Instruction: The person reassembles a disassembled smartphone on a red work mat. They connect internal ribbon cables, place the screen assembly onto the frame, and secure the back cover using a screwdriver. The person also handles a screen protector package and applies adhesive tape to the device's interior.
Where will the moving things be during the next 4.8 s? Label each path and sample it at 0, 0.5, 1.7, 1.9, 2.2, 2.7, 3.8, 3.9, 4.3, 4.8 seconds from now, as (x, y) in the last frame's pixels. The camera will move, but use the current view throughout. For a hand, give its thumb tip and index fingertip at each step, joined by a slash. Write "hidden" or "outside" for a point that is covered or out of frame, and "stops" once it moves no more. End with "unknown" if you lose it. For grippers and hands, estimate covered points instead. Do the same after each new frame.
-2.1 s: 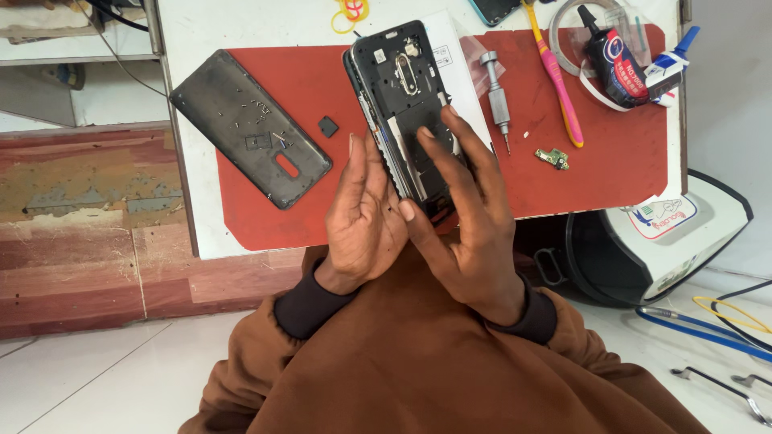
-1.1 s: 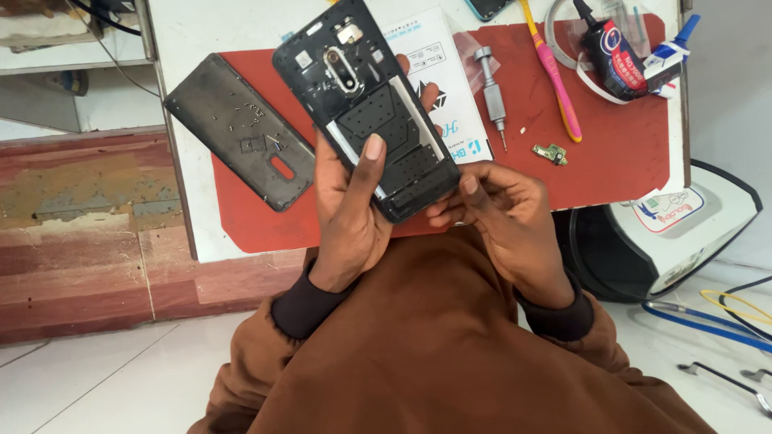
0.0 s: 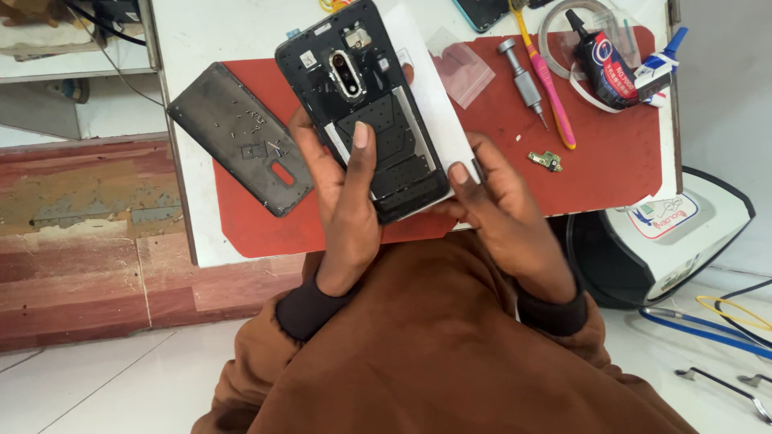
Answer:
black smartphone without back cover: (364, 112) (367, 115) (380, 126) (389, 134) (393, 148) (417, 162) (439, 166) (439, 169) (446, 160) (463, 168)
white screen protector packet: (434, 115) (422, 110) (437, 120) (447, 125) (459, 139) (477, 150) (517, 145) (521, 159) (516, 158) (509, 157)
left hand: (360, 125)/(334, 94) (362, 121)/(319, 82) (384, 141)/(339, 85) (394, 147)/(354, 86) (398, 168)/(362, 96) (416, 177)/(390, 104) (403, 121)/(417, 104) (403, 125)/(415, 117) (413, 150)/(418, 89) (436, 159)/(435, 134)
right hand: (453, 168)/(435, 149) (428, 201)/(422, 155) (477, 178)/(440, 178) (456, 194)/(441, 206) (459, 191)/(445, 174) (467, 176)/(446, 165) (483, 163)/(472, 148) (482, 176)/(481, 158) (485, 177)/(486, 155) (521, 172)/(516, 147)

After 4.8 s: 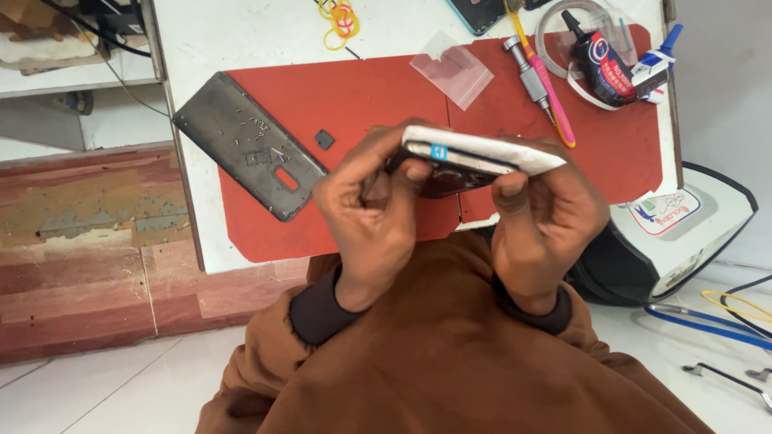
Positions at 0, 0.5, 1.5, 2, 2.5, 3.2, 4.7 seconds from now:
black smartphone without back cover: (454, 166) (454, 162) (434, 174) (433, 175) (431, 177) (424, 200) (383, 151)
white screen protector packet: (489, 148) (487, 140) (479, 136) (480, 139) (474, 155) (458, 164) (428, 136)
left hand: (426, 157)/(425, 133) (431, 156)/(426, 130) (424, 133)/(413, 101) (425, 139)/(411, 103) (410, 123)/(417, 100) (393, 146)/(405, 129) (335, 102)/(357, 113)
right hand: (510, 168)/(505, 144) (501, 161)/(501, 146) (472, 145)/(484, 117) (471, 150)/(482, 114) (489, 127)/(467, 112) (470, 164)/(441, 149) (441, 224)/(426, 198)

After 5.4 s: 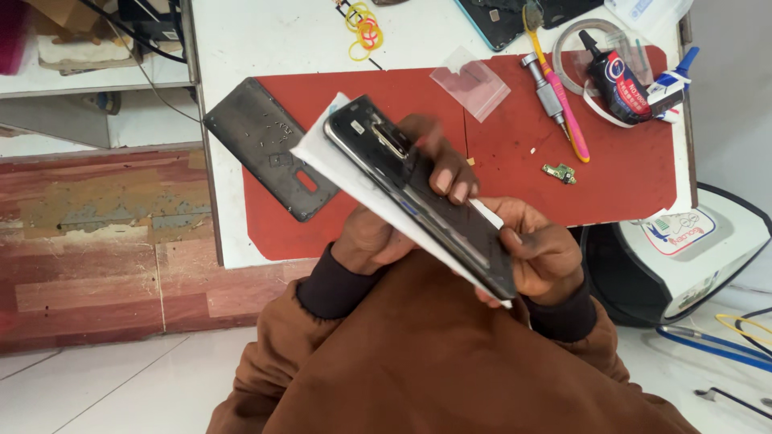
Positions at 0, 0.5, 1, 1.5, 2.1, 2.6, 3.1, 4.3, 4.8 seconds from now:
black smartphone without back cover: (419, 197) (409, 178) (414, 169) (409, 180) (401, 191) (405, 210) (413, 202) (400, 202) (408, 196)
white screen protector packet: (392, 215) (387, 200) (394, 187) (385, 213) (393, 229) (408, 253) (391, 239) (391, 219) (398, 210)
left hand: (386, 179)/(440, 123) (385, 185)/(382, 159) (399, 180)/(389, 160) (401, 192)/(389, 173) (437, 209)/(400, 174) (441, 224)/(413, 182) (424, 224)/(407, 182) (375, 207)/(372, 179) (388, 198)/(375, 173)
right hand: (510, 227)/(448, 219) (483, 226)/(518, 176) (509, 187)/(528, 161) (512, 161)/(516, 154) (496, 168)/(489, 162) (477, 187)/(481, 180) (483, 197)/(494, 168) (512, 230)/(545, 209) (499, 220)/(539, 187)

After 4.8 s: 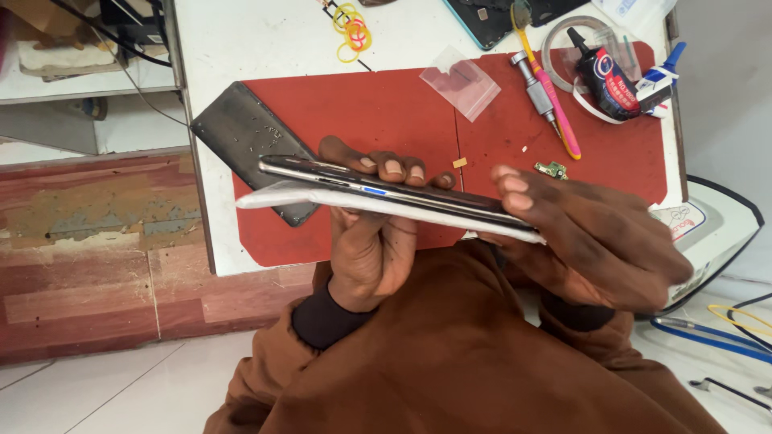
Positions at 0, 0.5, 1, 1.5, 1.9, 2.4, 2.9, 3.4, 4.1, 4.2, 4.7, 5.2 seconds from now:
black smartphone without back cover: (396, 195) (410, 277) (474, 179) (467, 147) (458, 190) (462, 196) (454, 216) (439, 229) (449, 214) (451, 207) (457, 196) (461, 201)
white screen protector packet: (386, 210) (455, 317) (430, 166) (472, 124) (452, 177) (458, 182) (454, 204) (449, 217) (446, 201) (451, 192) (460, 183) (461, 188)
left hand: (376, 198)/(363, 173) (375, 290)/(376, 266) (408, 186)/(450, 187) (434, 137)/(432, 108) (428, 187)/(429, 159) (434, 194)/(434, 166) (484, 224)/(435, 177) (493, 236)/(460, 193) (482, 222)/(453, 173) (474, 225)/(448, 169) (433, 210)/(453, 150) (417, 186)/(446, 165)
right hand: (489, 217)/(526, 184) (532, 189)/(537, 155) (583, 111)/(529, 124) (518, 168)/(502, 127) (501, 211)/(473, 167) (505, 226)/(474, 173) (502, 235)/(467, 188) (498, 222)/(471, 210) (481, 216)/(465, 188) (470, 197)/(460, 179) (482, 184)/(471, 171) (488, 183)/(477, 170)

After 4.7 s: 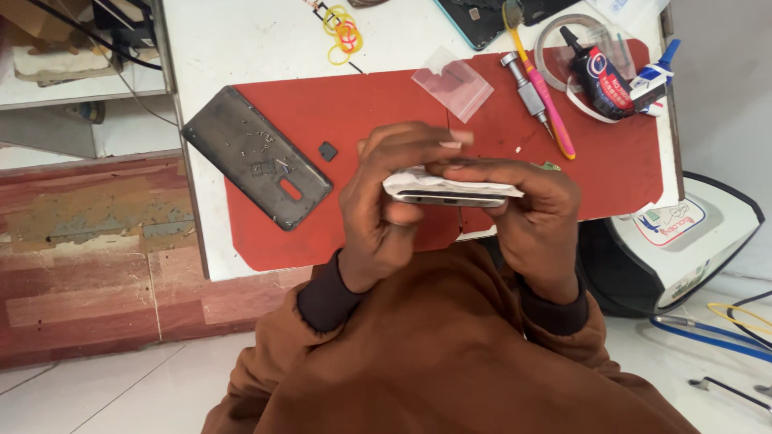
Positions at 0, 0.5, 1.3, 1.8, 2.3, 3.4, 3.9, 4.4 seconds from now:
black smartphone without back cover: (449, 199) (453, 203) (443, 143) (439, 159) (425, 160) (519, 111) (481, 200) (469, 206)
white screen protector packet: (451, 186) (453, 190) (395, 155) (393, 170) (379, 170) (342, 174) (426, 96) (419, 104)
left hand: (422, 214)/(443, 153) (407, 189)/(437, 168) (404, 102)/(427, 98) (396, 151)/(404, 105) (381, 145)/(397, 107) (318, 146)/(328, 120) (441, 199)/(413, 95) (454, 199)/(423, 105)
right hand: (475, 186)/(463, 173) (480, 185)/(469, 172) (500, 102)/(463, 113) (491, 151)/(460, 131) (484, 165)/(456, 136) (592, 101)/(507, 98) (523, 138)/(431, 148) (504, 138)/(420, 159)

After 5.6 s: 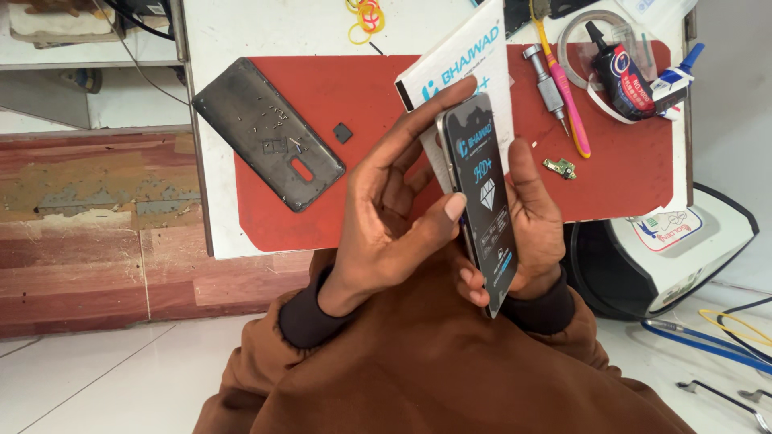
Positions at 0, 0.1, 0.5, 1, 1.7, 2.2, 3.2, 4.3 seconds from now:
black smartphone without back cover: (480, 199) (479, 199) (460, 193) (465, 195) (470, 210) (476, 219) (466, 214) (466, 213)
white screen protector packet: (461, 87) (460, 84) (446, 81) (460, 76) (492, 97) (496, 99) stops
left hand: (460, 206)/(449, 103) (460, 203)/(449, 103) (384, 122)/(443, 101) (393, 125)/(446, 113) (418, 213)/(453, 123) (433, 221)/(455, 131) (415, 225)/(453, 126) (418, 218)/(454, 114)
right hand: (528, 148)/(461, 175) (518, 153)/(454, 171) (518, 165)/(435, 167) (517, 167)/(436, 168) (525, 176)/(436, 184) (523, 182)/(434, 207) (523, 177)/(423, 193) (526, 176)/(428, 188)

